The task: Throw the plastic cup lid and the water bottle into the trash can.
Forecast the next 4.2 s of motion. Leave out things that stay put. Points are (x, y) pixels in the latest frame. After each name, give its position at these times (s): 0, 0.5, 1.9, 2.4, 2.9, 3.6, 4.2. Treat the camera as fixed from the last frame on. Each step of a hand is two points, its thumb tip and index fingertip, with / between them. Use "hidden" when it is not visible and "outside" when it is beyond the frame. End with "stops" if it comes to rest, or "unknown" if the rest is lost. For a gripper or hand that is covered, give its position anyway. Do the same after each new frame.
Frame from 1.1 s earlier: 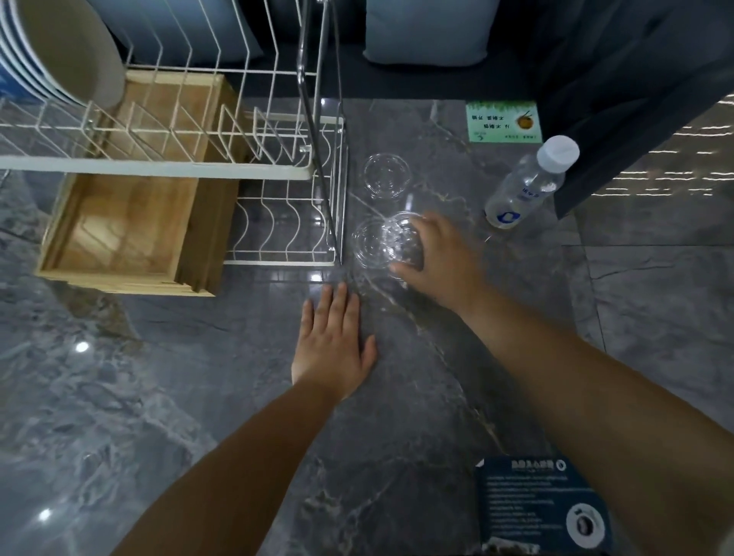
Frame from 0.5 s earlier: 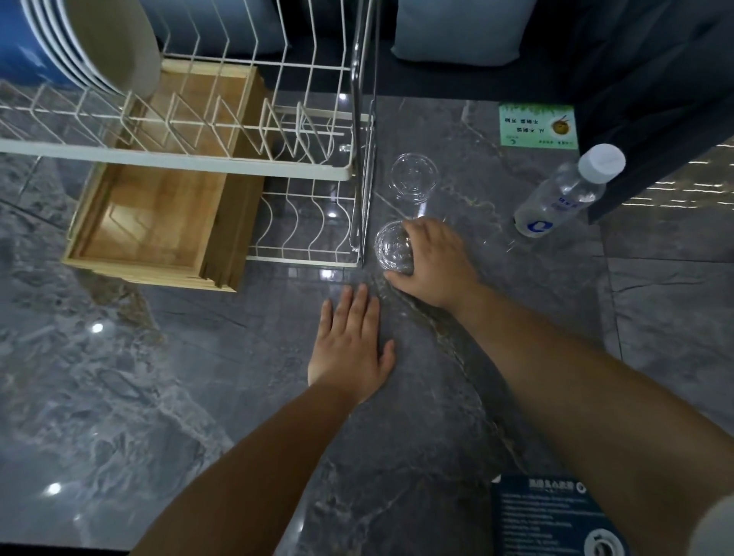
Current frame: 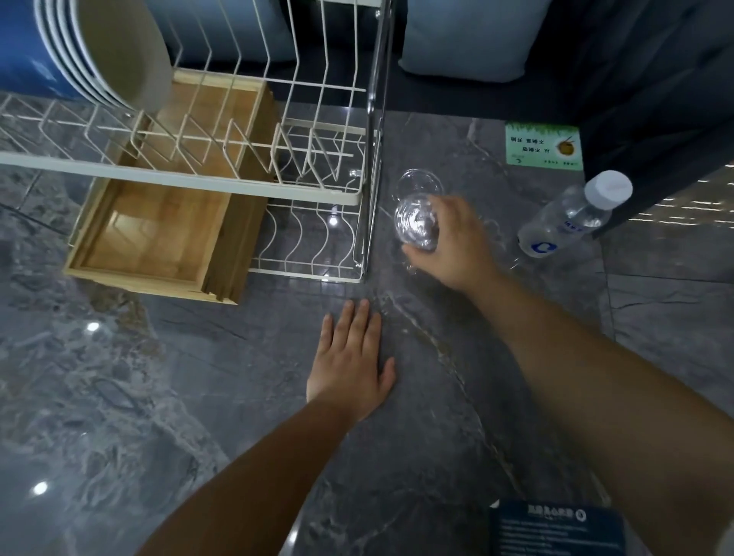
clear plastic cup lid: (417, 221) (415, 194) (543, 346) (645, 338) outside (638, 367) hidden
clear water bottle with white cap: (569, 218) (569, 218) (569, 218) (569, 218) (697, 312) (610, 362) (588, 377)
left hand: (390, 356)/(371, 312) (391, 357)/(370, 314) (443, 346)/(425, 290) (594, 248)/(548, 187) (710, 333)/(686, 306) (620, 373)/(605, 369) (599, 389)/(585, 382)
right hand: (406, 249)/(428, 202) (399, 220)/(422, 178) (522, 373)/(558, 330) (626, 366)/(657, 324) outside (635, 387)/(644, 362) (627, 411)/(635, 385)

